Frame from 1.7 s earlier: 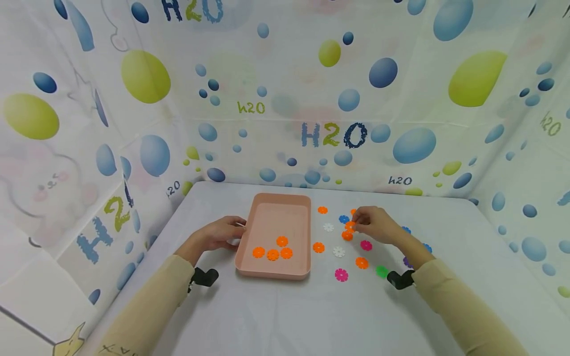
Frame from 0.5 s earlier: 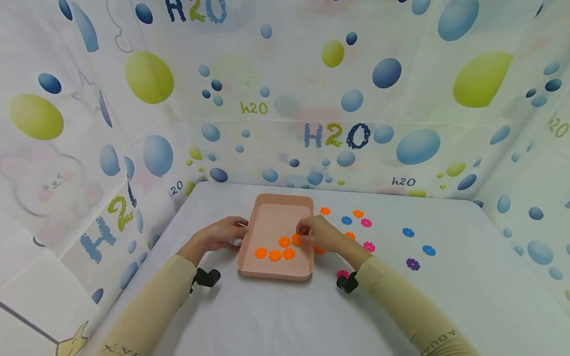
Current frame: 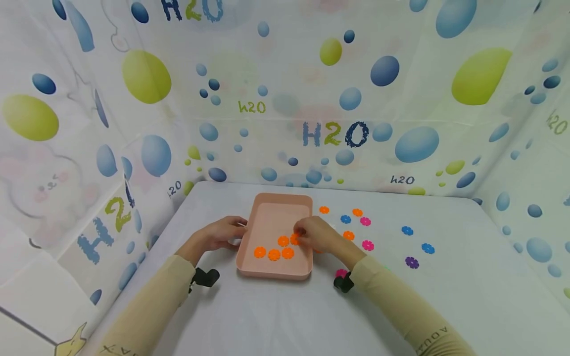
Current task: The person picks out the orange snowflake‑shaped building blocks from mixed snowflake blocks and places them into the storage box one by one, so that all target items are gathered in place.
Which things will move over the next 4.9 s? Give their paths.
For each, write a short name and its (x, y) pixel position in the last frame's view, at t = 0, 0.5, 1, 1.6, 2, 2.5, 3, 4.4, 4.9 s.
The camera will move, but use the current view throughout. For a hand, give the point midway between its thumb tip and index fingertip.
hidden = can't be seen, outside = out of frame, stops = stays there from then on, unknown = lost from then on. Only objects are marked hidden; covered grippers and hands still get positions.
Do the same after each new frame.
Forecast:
orange snowflake block: (357, 212) (357, 212) (357, 212) (357, 212) (357, 212) (357, 211) (356, 210) (281, 229) (270, 239)
right hand: (288, 237) (288, 237) (306, 230) (352, 209) (356, 209) (353, 212) (352, 207) (277, 227) (267, 235)

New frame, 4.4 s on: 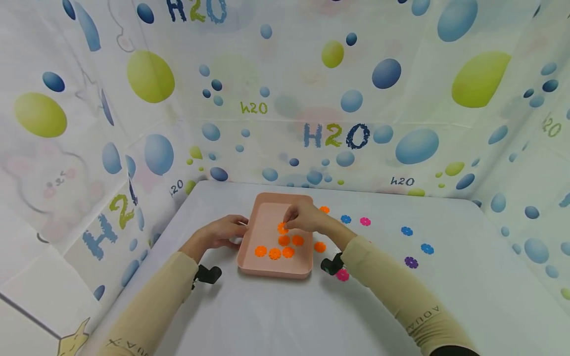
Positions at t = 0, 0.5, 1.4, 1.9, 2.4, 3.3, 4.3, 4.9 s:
orange snowflake block: (282, 228) (271, 238) (269, 243) stops
orange snowflake block: (349, 237) (349, 237) (349, 237) (349, 237) (349, 237) (348, 240) (302, 236) (271, 233)
right hand: (278, 227) (268, 234) (273, 228) (305, 224) (340, 231) (343, 239) (297, 235) (266, 231)

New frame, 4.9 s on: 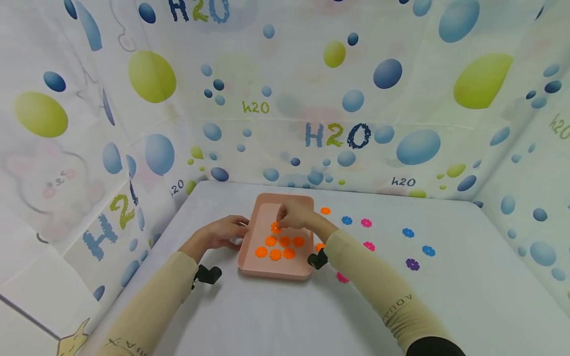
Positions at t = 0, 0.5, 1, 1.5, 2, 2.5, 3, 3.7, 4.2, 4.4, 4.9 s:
orange snowflake block: (365, 260) (365, 260) (365, 260) (365, 260) (365, 260) (365, 260) (365, 260) (365, 261) (365, 260) (366, 261) (344, 245)
right hand: (271, 225) (264, 224) (261, 227) (273, 219) (300, 216) (335, 222) (354, 239) (359, 259) (360, 260) (361, 258) (338, 243)

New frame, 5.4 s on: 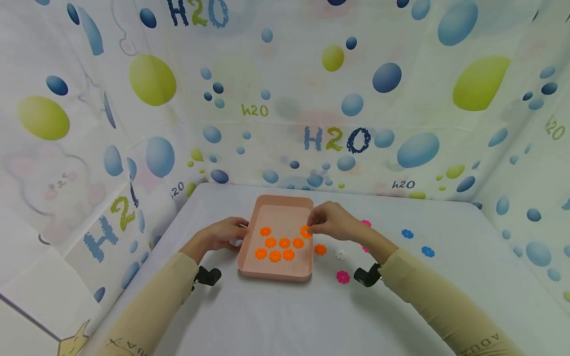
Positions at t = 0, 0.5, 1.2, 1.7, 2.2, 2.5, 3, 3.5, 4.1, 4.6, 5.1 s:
orange snowflake block: (305, 232) (287, 222) (279, 227) (278, 231) stops
right hand: (301, 230) (282, 221) (275, 225) (274, 228) (277, 228) (282, 223) (309, 222) (322, 212) (320, 212) (323, 212) (324, 208)

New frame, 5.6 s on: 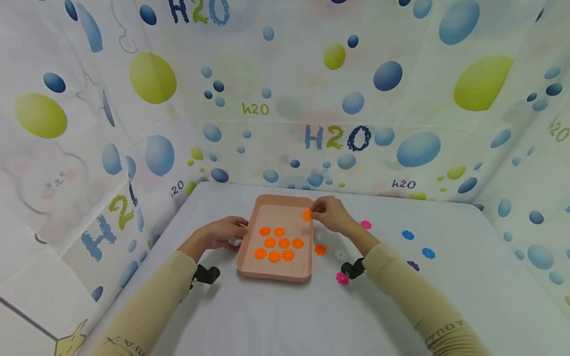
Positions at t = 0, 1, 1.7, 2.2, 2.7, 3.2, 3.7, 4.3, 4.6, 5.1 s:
orange snowflake block: (307, 216) (292, 231) stops
orange snowflake block: (321, 249) (321, 249) (321, 249) (321, 249) (321, 249) (320, 249) (320, 249) (312, 228) (301, 218) (299, 220)
right hand: (303, 213) (287, 229) (286, 230) (290, 228) (312, 234) (315, 246) (315, 247) (307, 225) (296, 215) (294, 217)

